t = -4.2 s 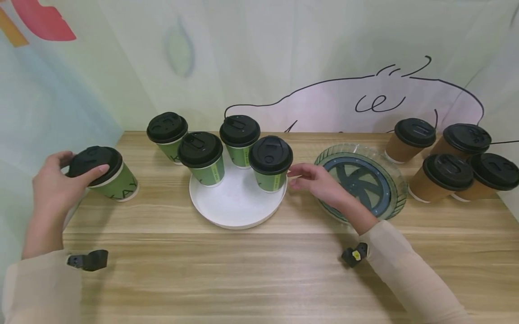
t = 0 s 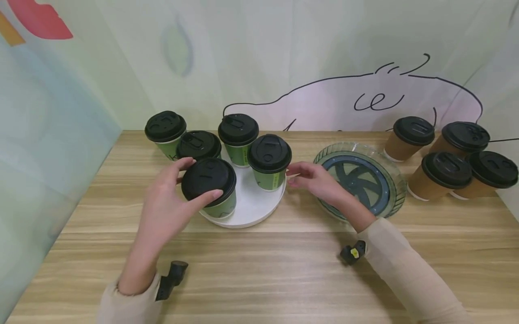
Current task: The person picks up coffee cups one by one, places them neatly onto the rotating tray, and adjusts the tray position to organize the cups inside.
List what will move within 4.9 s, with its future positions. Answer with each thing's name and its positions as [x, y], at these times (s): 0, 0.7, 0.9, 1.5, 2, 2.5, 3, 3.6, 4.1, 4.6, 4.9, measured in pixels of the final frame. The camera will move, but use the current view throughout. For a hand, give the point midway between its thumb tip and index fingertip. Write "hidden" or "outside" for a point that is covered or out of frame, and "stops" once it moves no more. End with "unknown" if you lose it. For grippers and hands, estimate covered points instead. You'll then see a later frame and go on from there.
green paper cup with black lid: [211, 187] [217, 191] [215, 191] [207, 190] [207, 189] [208, 190] [205, 188] [203, 187] [202, 186] [200, 183] [199, 182]
green paper cup with black lid: [200, 147] [200, 147] [200, 147] [200, 147] [200, 147] [200, 147] [201, 148] [203, 146] [205, 145] [208, 143] [210, 143]
green paper cup with black lid: [238, 139] [238, 139] [238, 139] [238, 139] [238, 139] [238, 139] [241, 138] [243, 138] [245, 138] [248, 137] [249, 138]
green paper cup with black lid: [269, 162] [269, 162] [269, 162] [269, 162] [269, 162] [269, 162] [269, 165] [269, 167] [269, 169] stops
left hand: [198, 175] [203, 176] [201, 175] [194, 175] [192, 175] [178, 164] [159, 145] [149, 137] [147, 133] [149, 127] [150, 125]

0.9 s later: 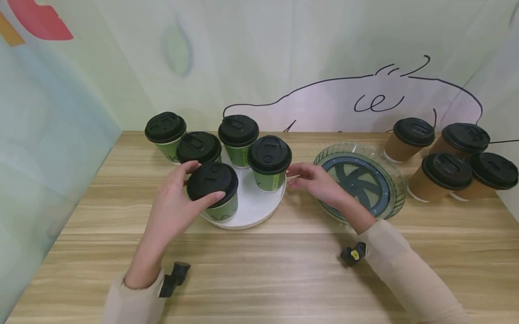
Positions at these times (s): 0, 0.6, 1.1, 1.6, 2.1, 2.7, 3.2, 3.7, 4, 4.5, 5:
green paper cup with black lid: [215, 192] [207, 191] [207, 191] [208, 191] [205, 189] [203, 188] [202, 187] [200, 184] stops
green paper cup with black lid: [200, 149] [200, 149] [200, 149] [200, 149] [203, 148] [205, 147] [207, 146] [209, 144] [210, 143] stops
green paper cup with black lid: [238, 140] [238, 140] [238, 140] [238, 140] [241, 139] [243, 139] [245, 139] [248, 138] [249, 139] stops
green paper cup with black lid: [269, 163] [269, 163] [269, 163] [269, 163] [269, 166] [270, 168] [269, 170] [268, 172] [268, 174] stops
left hand: [201, 176] [194, 176] [192, 176] [178, 166] [159, 146] [149, 138] [147, 133] [149, 128] [150, 125] [152, 122] [153, 122]

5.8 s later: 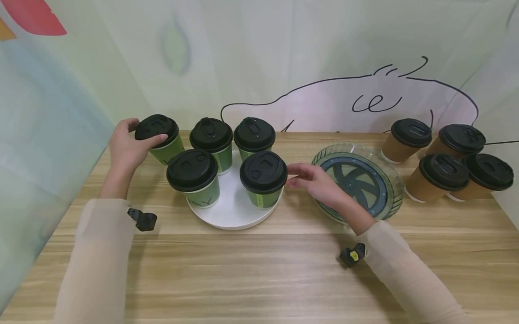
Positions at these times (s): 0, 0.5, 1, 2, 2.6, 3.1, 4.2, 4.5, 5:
green paper cup with black lid: [162, 140] [156, 144] [147, 148] [134, 173] [135, 192] [161, 211] [217, 196] [219, 197] [223, 199]
left hand: [142, 126] [136, 130] [125, 133] [109, 160] [110, 181] [137, 199] [202, 189] [204, 192] [209, 194]

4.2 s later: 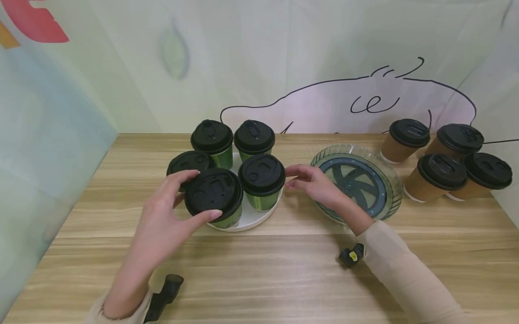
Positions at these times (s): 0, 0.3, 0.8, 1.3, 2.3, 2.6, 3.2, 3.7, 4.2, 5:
left hand: [201, 191] [203, 193] [208, 195] [205, 193] [208, 199] [208, 199] [201, 192] [228, 181] [281, 177] [311, 184]
right hand: [276, 177] [275, 178] [276, 177] [276, 177] [277, 175] [280, 173] [293, 164] [312, 155] [334, 154] [349, 160]

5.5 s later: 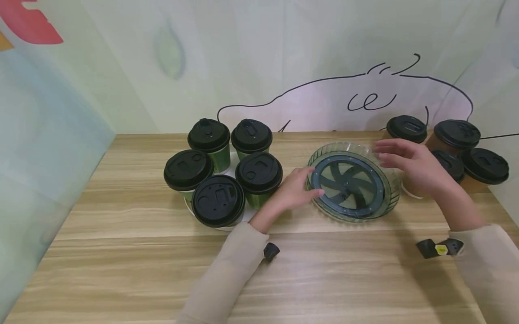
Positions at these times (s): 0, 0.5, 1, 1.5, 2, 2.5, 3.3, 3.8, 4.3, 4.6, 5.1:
brown paper cup with black lid: [431, 176] [431, 176] [431, 176] [431, 176] [430, 174] [429, 174] [413, 155] [367, 159] [336, 165] [331, 166] [328, 165]
right hand: [366, 151] [402, 145] [424, 151] [425, 156] [426, 157] [428, 158] [410, 139] [362, 145] [330, 152] [324, 153] [319, 154]

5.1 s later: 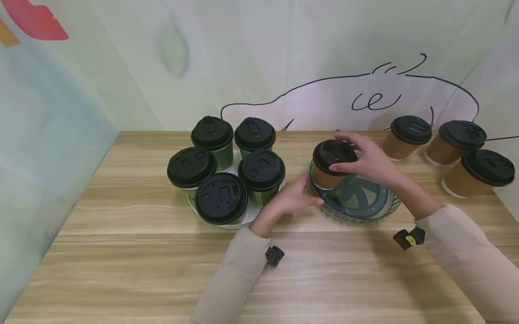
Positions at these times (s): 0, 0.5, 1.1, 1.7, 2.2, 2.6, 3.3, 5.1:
brown paper cup with black lid: [332, 165] [332, 164] [333, 159] [334, 155] [337, 151] [339, 149] [341, 148] [347, 145]
right hand: [322, 153] [341, 146] [379, 147] [398, 151] [403, 152] [406, 153] [433, 148] unknown

